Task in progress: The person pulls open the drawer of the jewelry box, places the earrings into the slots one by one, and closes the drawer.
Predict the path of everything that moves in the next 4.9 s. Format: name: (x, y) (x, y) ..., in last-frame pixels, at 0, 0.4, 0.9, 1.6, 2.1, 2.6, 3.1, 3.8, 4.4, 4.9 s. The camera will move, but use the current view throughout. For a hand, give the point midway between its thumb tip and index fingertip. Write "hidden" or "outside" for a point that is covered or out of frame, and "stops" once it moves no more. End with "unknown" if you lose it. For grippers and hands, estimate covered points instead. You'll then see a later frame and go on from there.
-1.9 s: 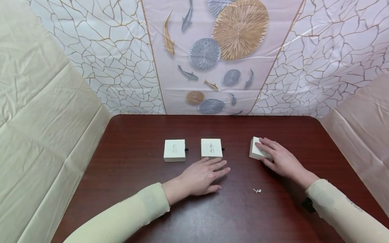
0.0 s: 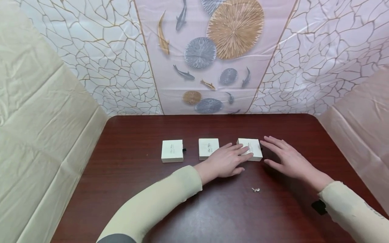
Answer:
left hand: (252, 161) (258, 155) stops
right hand: (266, 151) (270, 153) (272, 151) (266, 149) (261, 150) (261, 150) (263, 151) (269, 151) (274, 150) (275, 149)

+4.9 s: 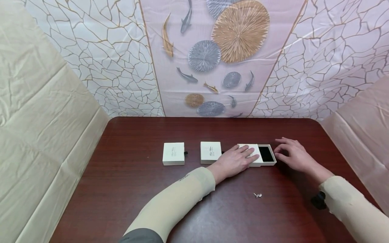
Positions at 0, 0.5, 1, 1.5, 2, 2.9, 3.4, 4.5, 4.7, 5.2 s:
small silver stud earring: (256, 195) (256, 195) (256, 195) (256, 195) (256, 195) hidden hidden (268, 150) stops
right hand: (278, 154) (282, 156) (269, 175) (261, 188) (257, 195) (256, 191) (259, 190) (271, 150) stops

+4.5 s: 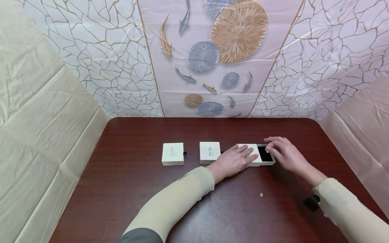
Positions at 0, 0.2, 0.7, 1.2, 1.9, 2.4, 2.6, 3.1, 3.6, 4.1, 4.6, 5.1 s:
right hand: (269, 149) (268, 149) (266, 149) (266, 150) (267, 148) (268, 149) (269, 148) (272, 156) (270, 173) (267, 188) (262, 196) (263, 197)

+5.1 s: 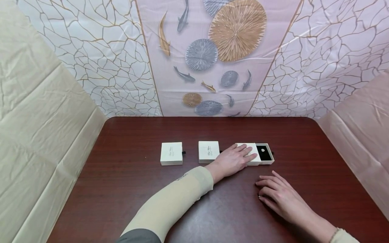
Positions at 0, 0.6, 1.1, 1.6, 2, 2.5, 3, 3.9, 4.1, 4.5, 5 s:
small silver stud earring: hidden hidden (261, 198) (260, 198) (262, 197) (261, 200) hidden hidden (264, 183) (267, 168) (267, 155)
right hand: (262, 196) (260, 192) (263, 196) (262, 196) (263, 197) (261, 198) (258, 196) (261, 191) (266, 182) (271, 168) (271, 155)

